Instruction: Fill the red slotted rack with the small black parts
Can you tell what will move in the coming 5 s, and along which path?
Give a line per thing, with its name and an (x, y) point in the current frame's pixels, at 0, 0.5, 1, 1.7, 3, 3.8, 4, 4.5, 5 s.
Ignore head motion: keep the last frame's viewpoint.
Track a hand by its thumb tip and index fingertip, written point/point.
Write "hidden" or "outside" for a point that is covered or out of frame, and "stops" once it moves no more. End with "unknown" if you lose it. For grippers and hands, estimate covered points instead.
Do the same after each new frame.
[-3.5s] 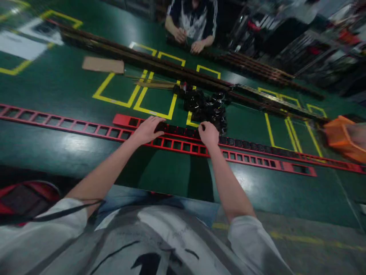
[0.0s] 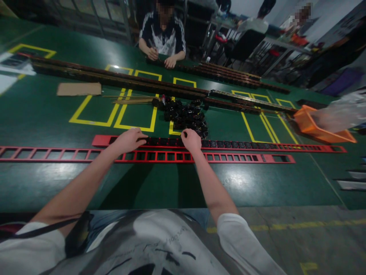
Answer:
small black plastic part: hidden hidden hidden (129, 135) (129, 140) (134, 141) stops

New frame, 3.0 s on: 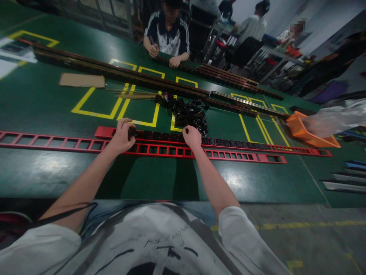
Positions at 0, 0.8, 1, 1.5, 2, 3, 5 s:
left hand: (136, 136)/(136, 127) (139, 137)/(143, 127) (139, 137)/(143, 129) (139, 137)/(142, 130) (139, 137)/(142, 132) (140, 137)/(142, 130) (161, 110)/(164, 102)

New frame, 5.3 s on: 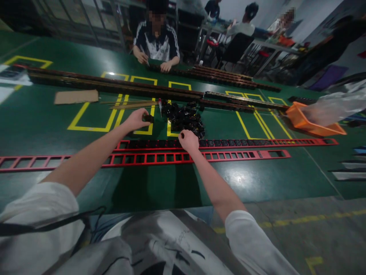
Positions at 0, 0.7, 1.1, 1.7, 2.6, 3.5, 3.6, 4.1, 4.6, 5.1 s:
small black plastic part: (148, 118) (120, 127) (111, 137) (113, 142) (122, 142) (123, 143) stops
left hand: (150, 124)/(148, 117) (123, 130)/(117, 123) (107, 133)/(113, 132) (120, 144)/(116, 136) (127, 138)/(125, 142) (127, 138)/(124, 143) (127, 138)/(124, 143) (129, 140)/(127, 140) (128, 142)/(124, 143) (129, 141)/(124, 143)
right hand: (180, 134)/(180, 136) (181, 134)/(180, 135) (181, 134)/(180, 135) (180, 134)/(180, 134) (181, 134)/(180, 134) (181, 134)/(181, 134) (182, 134)/(181, 134) (182, 134)/(182, 135) (181, 134)/(181, 134) (164, 122)/(163, 120)

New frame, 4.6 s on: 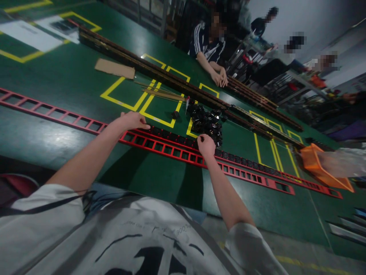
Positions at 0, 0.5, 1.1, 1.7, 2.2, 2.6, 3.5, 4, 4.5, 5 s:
small black plastic part: (175, 115) (175, 115) (170, 116) (142, 122) (142, 121) (142, 125) stops
left hand: (150, 128)/(145, 127) (151, 127)/(145, 127) (151, 126)/(147, 126) (134, 114)/(140, 115) (138, 117)/(142, 119) (137, 118)/(138, 121) (134, 115)/(134, 121) (138, 116)/(138, 123) (142, 116)/(139, 122) (142, 116)/(139, 121)
right hand: (200, 138)/(198, 137) (189, 121)/(188, 119) (168, 118)/(170, 109) (140, 125)/(143, 123) (145, 123)/(140, 119) (144, 127)/(140, 122) (142, 130)/(138, 127) (141, 130)/(139, 127) (140, 128)/(138, 128) (141, 127)/(141, 130)

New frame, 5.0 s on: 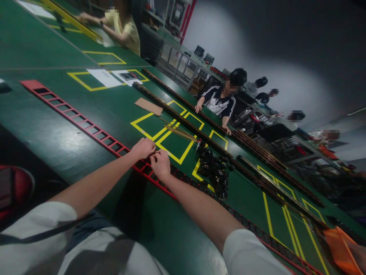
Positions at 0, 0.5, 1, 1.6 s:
left hand: (156, 147)/(152, 150) (155, 148)/(151, 151) (158, 151)/(153, 153) (166, 154)/(159, 154)
right hand: (152, 156)/(151, 159) (151, 156)/(151, 158) (152, 160)/(154, 160) (176, 153)/(180, 158)

